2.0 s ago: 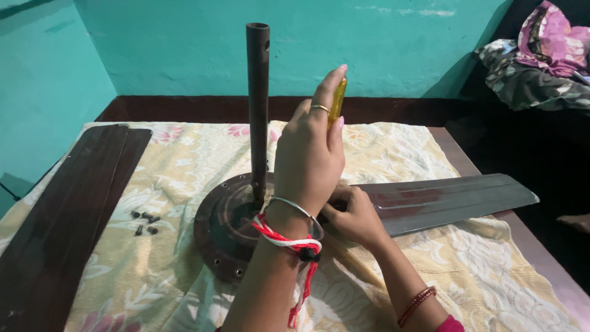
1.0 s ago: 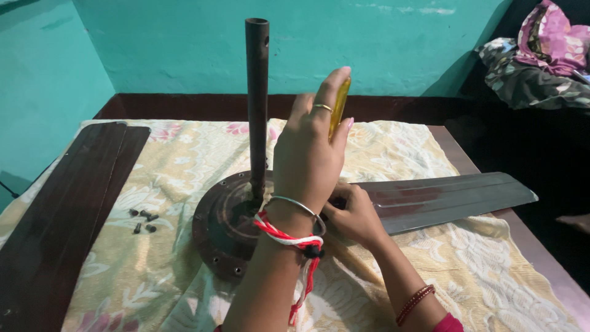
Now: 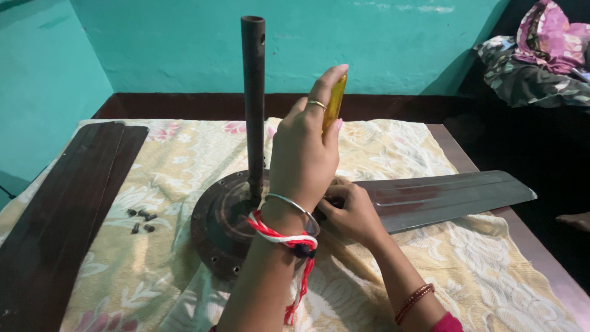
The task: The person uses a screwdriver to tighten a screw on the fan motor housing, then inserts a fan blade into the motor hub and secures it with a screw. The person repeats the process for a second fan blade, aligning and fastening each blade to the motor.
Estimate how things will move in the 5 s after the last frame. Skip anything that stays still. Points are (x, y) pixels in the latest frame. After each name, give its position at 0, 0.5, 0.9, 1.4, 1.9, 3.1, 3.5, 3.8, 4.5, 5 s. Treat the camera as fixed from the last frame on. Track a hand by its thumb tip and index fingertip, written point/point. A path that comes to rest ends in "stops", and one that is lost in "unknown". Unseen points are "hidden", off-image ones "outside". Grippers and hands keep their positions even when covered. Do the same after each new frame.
brown fan blade: (431, 200) (428, 203) (430, 203) (430, 200) (431, 200) (427, 202) (435, 201) (457, 189) (457, 192) (456, 193)
left hand: (343, 117)/(340, 60) (339, 123)/(334, 63) (336, 116)/(331, 62) (345, 116)/(339, 59) (341, 117)/(336, 65) (342, 125)/(334, 62) (352, 128)/(345, 69) (346, 123)/(340, 66) (342, 124)/(339, 65) (338, 123)/(330, 63)
right hand: (319, 200)/(319, 192) (327, 200)/(325, 193) (328, 195)/(321, 185) (329, 198)/(322, 183) (329, 196)/(323, 182) (404, 208)/(409, 207) (395, 202)/(391, 200) (404, 207)/(417, 205) stops

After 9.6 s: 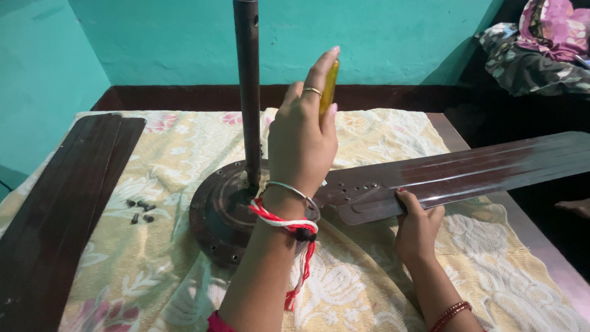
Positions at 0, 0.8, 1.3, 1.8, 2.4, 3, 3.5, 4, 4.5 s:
left hand: (334, 106)/(330, 46) (338, 102)/(329, 49) (334, 103)/(328, 46) (331, 99)/(325, 44) (334, 102)/(324, 46) (337, 112)/(334, 48) (331, 105)/(317, 41) (335, 106)/(319, 42) (338, 112)/(331, 50)

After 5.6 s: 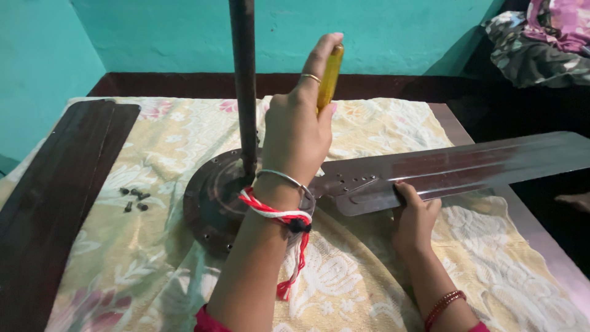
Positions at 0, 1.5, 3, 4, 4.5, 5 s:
yellow-handled screwdriver: (329, 79) (311, 276) stops
brown fan blade: (454, 172) (444, 170) (333, 177) stops
fan motor housing with downrod: (240, 195) (247, 186) (232, 202) (205, 203) (213, 199) (213, 185)
left hand: (339, 103)/(328, 30) (306, 239)/(301, 192) (272, 226)/(270, 198) (183, 184)/(188, 163) (184, 180)/(192, 176) (192, 183)/(196, 187)
right hand: (402, 185)/(418, 189) (384, 184)/(384, 183) (369, 184)/(422, 156) (206, 207)/(190, 178) (145, 176)/(131, 163) (131, 171)/(125, 172)

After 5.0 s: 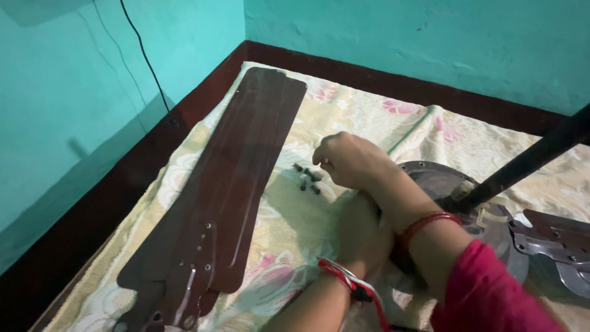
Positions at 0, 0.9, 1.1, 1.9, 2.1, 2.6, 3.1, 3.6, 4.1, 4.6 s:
fan motor housing with downrod: (452, 221) (460, 222) (464, 221) (464, 222) (461, 223) (458, 222) (455, 220) (432, 219) (465, 242) (459, 244)
small black screws: (302, 170) (302, 170) (308, 169) (317, 174) (317, 173) (318, 172) (332, 153) (378, 202) (430, 257) (489, 320)
left hand: (396, 200)/(383, 201) (392, 209)/(380, 212) (392, 210)/(381, 215) (393, 209)/(382, 214) (393, 207)/(384, 212) (394, 209)/(383, 212) (396, 203)/(383, 205) (385, 192)/(377, 176) (428, 221)/(438, 198) outside
right hand: (325, 165)/(315, 163) (336, 173)/(300, 164) (340, 172)/(303, 164) (338, 183)/(316, 168) (339, 180)/(315, 166) (324, 179)/(316, 167) (328, 153)/(324, 145) (453, 246)/(453, 240) (543, 326)/(552, 324) outside/(518, 319)

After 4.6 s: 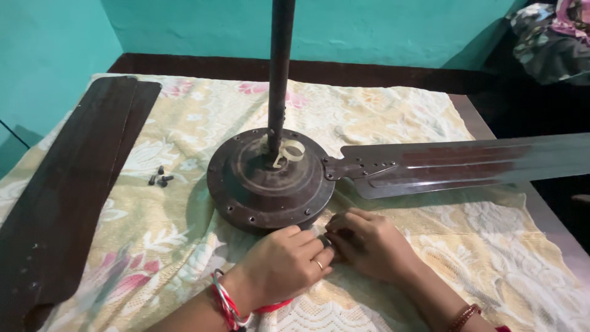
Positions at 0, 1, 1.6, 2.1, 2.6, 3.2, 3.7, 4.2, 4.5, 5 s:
yellow-handled screwdriver: (329, 252) (347, 243) (345, 177) (294, 62) (314, 68) (311, 61) (318, 62) (315, 59) stops
small black screws: (329, 237) (380, 194) (373, 195) (370, 195) (357, 201) (343, 183) (331, 162) (332, 166) stops
left hand: (324, 274)/(322, 262) (332, 266)/(341, 238) (344, 207)/(341, 173) (309, 82)/outside (302, 94)/outside (292, 101)/(284, 5) (297, 99)/(295, 6) (303, 98)/outside (303, 99)/outside (308, 101)/outside
right hand: (333, 239)/(332, 226) (376, 196)/(379, 188) (372, 198)/(373, 190) (368, 199)/(370, 191) (360, 206)/(361, 197) (350, 187)/(352, 172) (337, 168)/(341, 157) (342, 176)/(338, 164) (338, 180)/(334, 165) (333, 179)/(333, 166)

